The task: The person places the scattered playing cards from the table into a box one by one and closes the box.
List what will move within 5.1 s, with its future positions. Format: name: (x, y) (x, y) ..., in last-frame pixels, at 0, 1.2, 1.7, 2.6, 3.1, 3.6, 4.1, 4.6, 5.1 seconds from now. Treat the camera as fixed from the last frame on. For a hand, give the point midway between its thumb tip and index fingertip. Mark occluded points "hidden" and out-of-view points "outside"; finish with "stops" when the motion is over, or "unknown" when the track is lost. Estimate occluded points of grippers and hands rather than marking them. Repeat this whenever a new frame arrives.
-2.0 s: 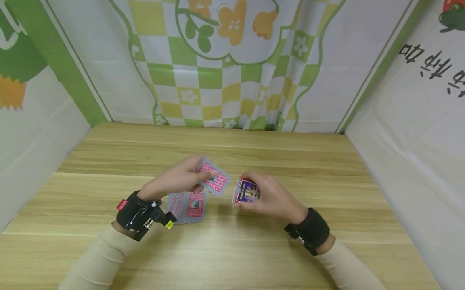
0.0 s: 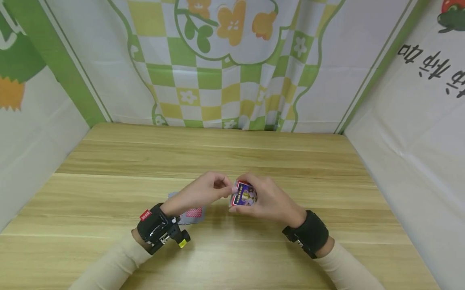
red-backed playing card: (194, 213) (197, 204) (206, 190) (222, 185) (228, 183) (234, 187) (236, 190) hidden hidden
left hand: (228, 190) (196, 200) (203, 184) (218, 180) (222, 177) (229, 186) (225, 191) (220, 187) (194, 200)

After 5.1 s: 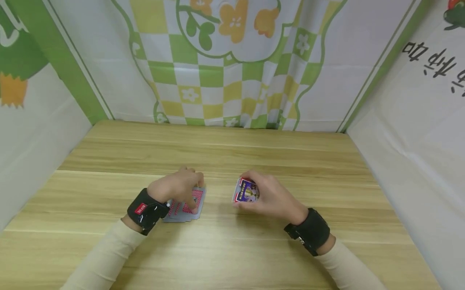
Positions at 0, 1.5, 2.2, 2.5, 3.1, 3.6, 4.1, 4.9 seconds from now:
red-backed playing card: (194, 201) (220, 180) (228, 181) (230, 182) (232, 185) (237, 187) (238, 188) hidden
left hand: (195, 198) (219, 174) (227, 176) (229, 177) (223, 181) (225, 179) (228, 190) (195, 196)

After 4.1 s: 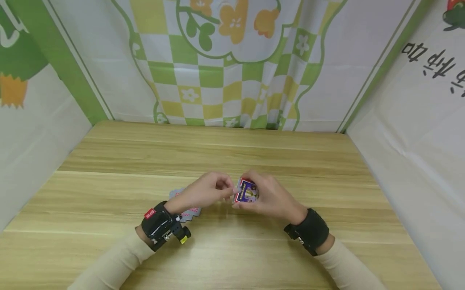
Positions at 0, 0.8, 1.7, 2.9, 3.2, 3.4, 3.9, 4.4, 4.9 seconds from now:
red-backed playing card: (193, 210) (194, 199) (216, 185) (231, 186) (231, 187) (232, 188) (232, 192) (236, 190) hidden
left hand: (228, 190) (195, 196) (212, 180) (228, 183) (216, 184) (217, 185) (225, 194) (227, 190) (197, 194)

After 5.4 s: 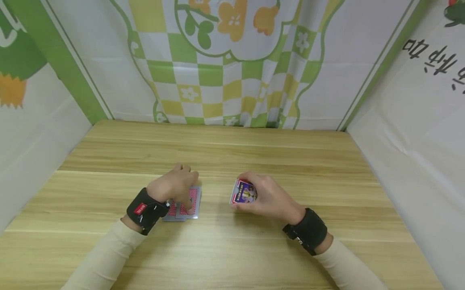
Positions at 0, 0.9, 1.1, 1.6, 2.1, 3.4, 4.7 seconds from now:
red-backed playing card: (190, 202) (221, 180) (225, 179) (226, 179) (229, 179) (237, 185) hidden
red-backed playing card: hidden (182, 209) (182, 209) (182, 209) (182, 209) (182, 209) (193, 201)
left hand: (189, 198) (218, 174) (220, 173) (221, 173) (224, 173) (225, 182) (193, 196)

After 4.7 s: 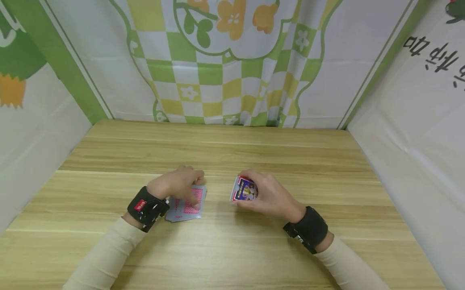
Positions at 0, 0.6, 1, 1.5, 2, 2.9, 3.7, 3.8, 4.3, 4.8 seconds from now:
red-backed playing card: (193, 201) (204, 193) (215, 180) (223, 176) (232, 180) (237, 186) hidden hidden hidden hidden
red-backed playing card: hidden hidden (197, 202) (197, 202) (197, 202) (197, 202) (198, 200) (198, 200) (202, 192) (217, 174)
left hand: (193, 195) (205, 190) (213, 175) (219, 170) (230, 178) (227, 188) (201, 199) (200, 198) (207, 185) (216, 168)

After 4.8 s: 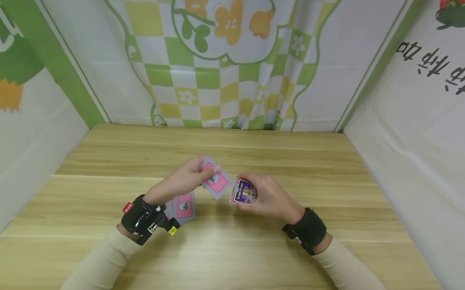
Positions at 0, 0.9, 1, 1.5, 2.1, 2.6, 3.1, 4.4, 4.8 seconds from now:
red-backed playing card: (214, 177) (224, 181) (228, 182) (234, 183) (234, 187) hidden hidden hidden hidden
red-backed playing card: (185, 206) (185, 206) (185, 206) (185, 206) (185, 206) (185, 206) (184, 206) (218, 184) (222, 180)
left hand: (213, 171) (221, 172) (223, 175) (219, 173) (227, 182) (217, 189) (186, 200) (216, 178) (221, 175)

